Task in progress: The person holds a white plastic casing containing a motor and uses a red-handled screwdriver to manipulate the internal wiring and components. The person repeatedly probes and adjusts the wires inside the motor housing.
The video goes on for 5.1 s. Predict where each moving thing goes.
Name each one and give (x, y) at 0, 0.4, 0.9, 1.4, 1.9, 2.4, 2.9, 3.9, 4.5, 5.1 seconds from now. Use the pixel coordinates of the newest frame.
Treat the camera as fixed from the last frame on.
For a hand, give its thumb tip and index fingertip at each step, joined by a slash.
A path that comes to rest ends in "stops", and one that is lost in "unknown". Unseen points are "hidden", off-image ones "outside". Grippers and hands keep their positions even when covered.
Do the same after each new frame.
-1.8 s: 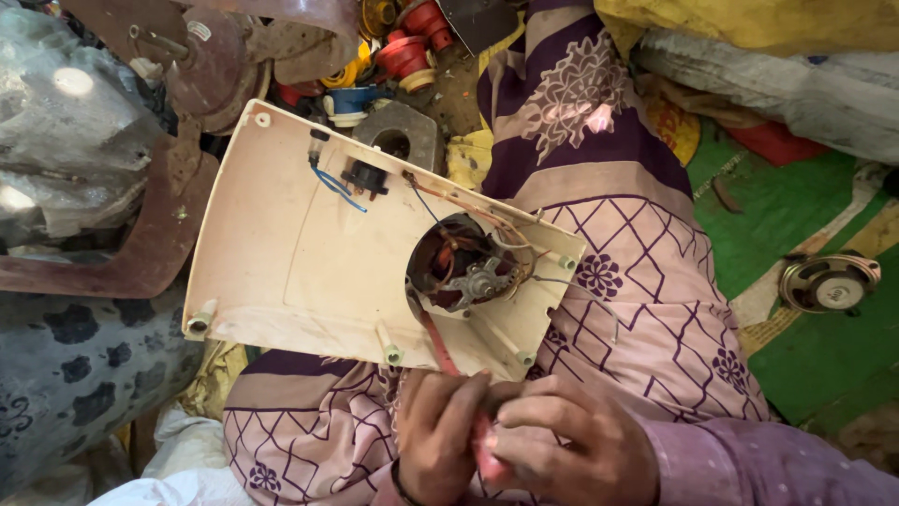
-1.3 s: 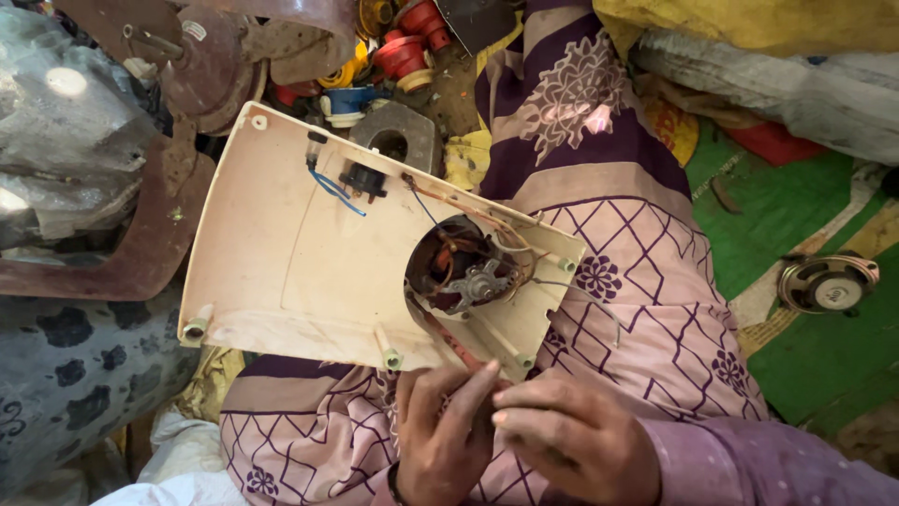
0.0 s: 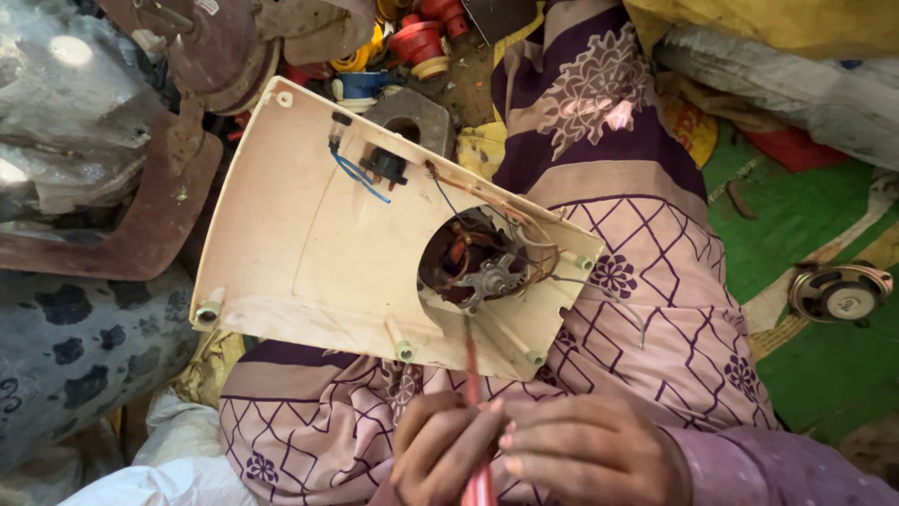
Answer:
white plastic casing with motor: (386, 242) (387, 236) (372, 263) (353, 224) (336, 224) (337, 207) (349, 178) (331, 195) (319, 199) (334, 194)
red-handled screwdriver: (475, 408) (359, 405) (222, 402) (202, 378) (223, 337) (220, 325) (216, 326) (210, 332) (213, 330) (223, 328)
left hand: (485, 416)/(484, 380) (344, 375)/(301, 343) (280, 336)/(223, 314) (221, 345)/(136, 317) (246, 322)/(154, 296) (245, 307)/(146, 282) (240, 306)/(141, 284) (237, 319)/(134, 284) (228, 306)/(144, 282) (236, 305)/(157, 275)
right hand: (534, 477)/(517, 455) (486, 374)/(471, 326) (454, 356)/(441, 313) (513, 278)/(487, 284) (486, 280)/(473, 270) (491, 282)/(474, 263) (537, 277)/(519, 255) (513, 291)/(496, 262) (495, 294)/(476, 274) (510, 292)/(490, 271)

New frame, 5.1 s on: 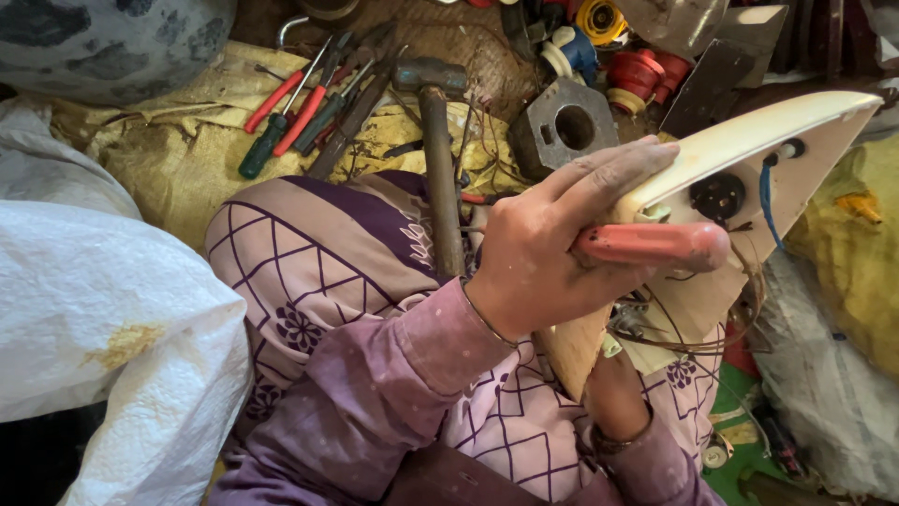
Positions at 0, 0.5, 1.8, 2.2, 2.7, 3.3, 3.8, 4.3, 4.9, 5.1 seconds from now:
right hand: (583, 333)/(564, 300) (579, 330)/(559, 294) (558, 343)/(542, 303) (565, 337)/(553, 295) (562, 343)/(551, 305) (574, 338)/(558, 306) (573, 341)/(559, 307) (576, 342)/(560, 312) (569, 347)/(559, 309) (555, 350)/(549, 313)

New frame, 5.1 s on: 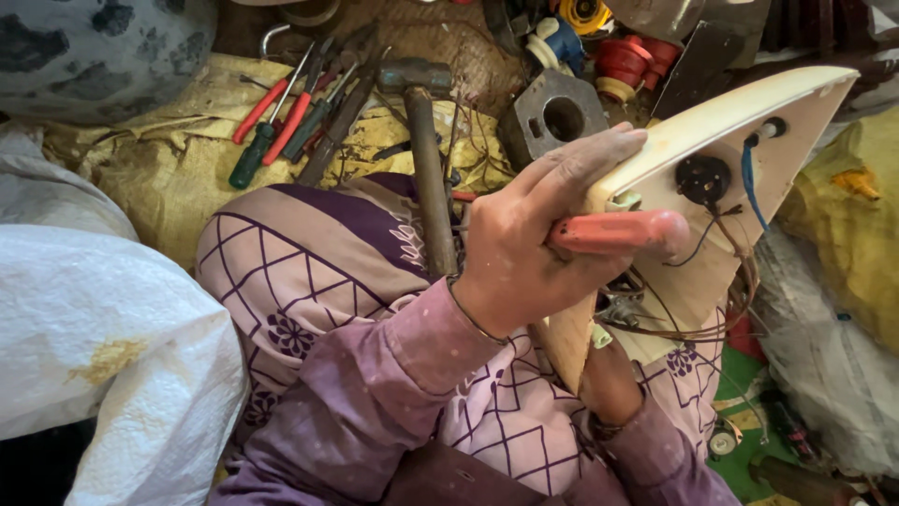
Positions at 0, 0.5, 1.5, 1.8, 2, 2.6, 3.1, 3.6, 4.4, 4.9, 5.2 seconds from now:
white plastic casing with motor: (683, 201) (686, 209) (601, 225) (653, 232) (650, 243) (648, 240) (626, 221) (628, 221) (634, 223) stops
red-handled screwdriver: (576, 233) (578, 242) (543, 249) (517, 427) (572, 443) (738, 403) (716, 353) (743, 350) (723, 349) stops
left hand: (648, 239)/(622, 143) (645, 241)/(620, 146) (567, 260)/(554, 209) (530, 433)/(554, 405) (582, 476)/(606, 448) (787, 168)/(823, 93) (700, 114)/(730, 72) (702, 136)/(734, 104) (714, 133)/(741, 105) stops
right hand: (559, 347)/(551, 310) (566, 338)/(551, 299) (658, 382)/(616, 361) (685, 429)/(640, 388) outside/(616, 448) (732, 463)/(759, 417) (704, 400)/(712, 351) (746, 391)/(759, 352) (730, 381)/(736, 348) stops

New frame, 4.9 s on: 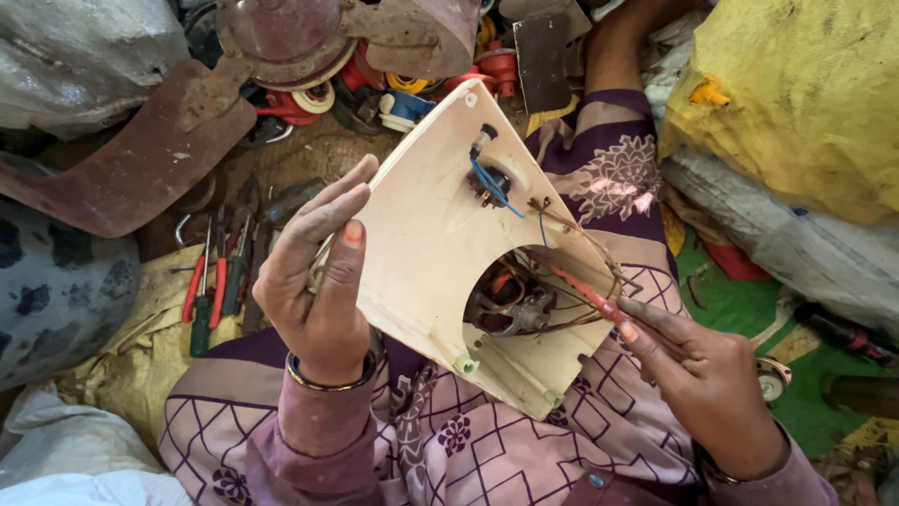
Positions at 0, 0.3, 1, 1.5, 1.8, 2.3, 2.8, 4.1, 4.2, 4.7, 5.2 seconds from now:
white plastic casing with motor: (466, 253) (466, 250) (470, 244) (467, 237) (469, 242) (469, 247) (479, 238) (468, 227) stops
red-handled screwdriver: (607, 308) (606, 308) (611, 296) (600, 296) (604, 289) (605, 275) (598, 248) (611, 264) (619, 265) (597, 252) (594, 248)
left hand: (351, 225)/(360, 197) (352, 225)/(358, 196) (381, 242)/(367, 173) (366, 254)/(359, 158) (364, 257)/(360, 160) (355, 256)/(343, 165) (378, 256)/(368, 163) (339, 230)/(318, 152) (338, 234)/(315, 150) (354, 244)/(334, 158) (347, 240)/(324, 157)
right hand: (627, 333)/(624, 301) (626, 333)/(621, 301) (619, 319)/(621, 301) (604, 318)/(613, 299) (613, 320)/(625, 296) (617, 281)/(609, 269) (632, 273)/(612, 245) (626, 278)/(654, 316) (622, 273)/(651, 310) (597, 285)/(605, 223) (620, 270)/(612, 247)

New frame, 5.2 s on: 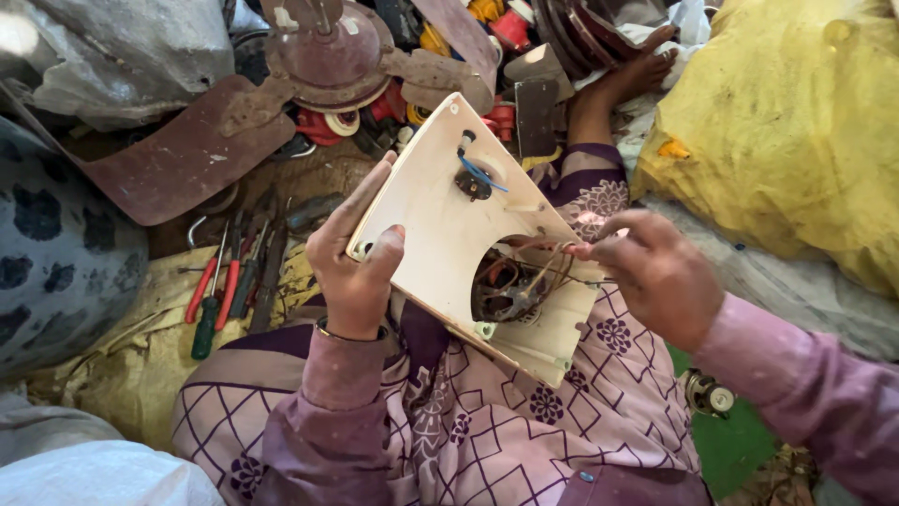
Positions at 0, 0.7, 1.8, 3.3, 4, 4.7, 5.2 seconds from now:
white plastic casing with motor: (472, 242) (468, 242) (467, 241) (461, 237) (459, 237) (460, 237) (457, 230)
red-handled screwdriver: (579, 252) (594, 259) (659, 303) (569, 271) (570, 268) (573, 265) (551, 248)
left hand: (391, 232)/(380, 164) (383, 231)/(366, 166) (387, 235)/(373, 167) (381, 235)/(362, 170) stops
right hand: (599, 269)/(593, 251) (612, 266)/(620, 254) (712, 339)/(698, 311) (577, 282)/(580, 263) (576, 275)/(578, 257) (576, 269)/(588, 265) (599, 248)/(564, 229)

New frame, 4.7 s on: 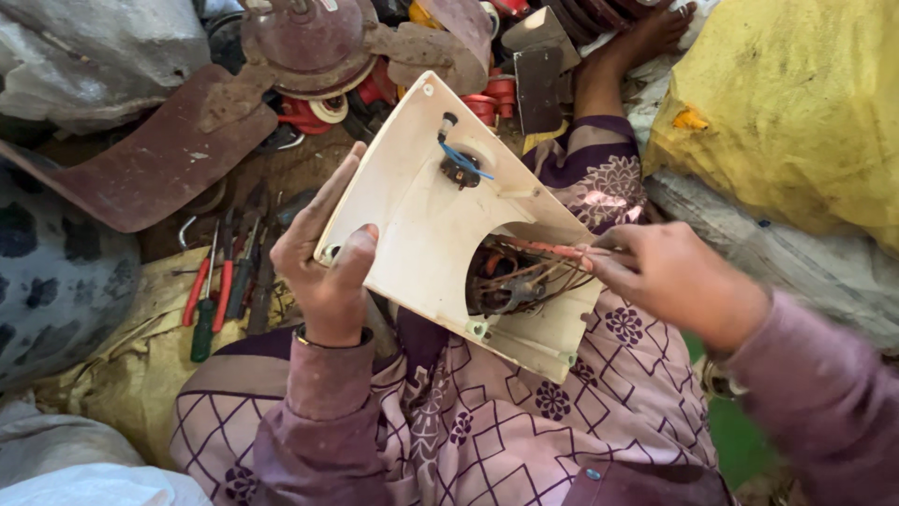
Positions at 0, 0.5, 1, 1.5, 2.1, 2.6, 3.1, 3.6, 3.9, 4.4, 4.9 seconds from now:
red-handled screwdriver: (582, 256) (558, 237) (579, 228) (576, 231) (552, 231) (576, 234) (577, 229) (586, 229) (560, 236) (545, 229) (581, 228)
right hand: (584, 261)/(597, 255) (610, 238)/(572, 216) (599, 239)/(591, 220) (598, 242)/(572, 221) (572, 267)/(552, 235) (584, 244)/(573, 205) (595, 243)/(577, 189) (603, 242)/(608, 212) (579, 259)/(565, 223) (573, 254)/(554, 222) (599, 236)/(599, 188)

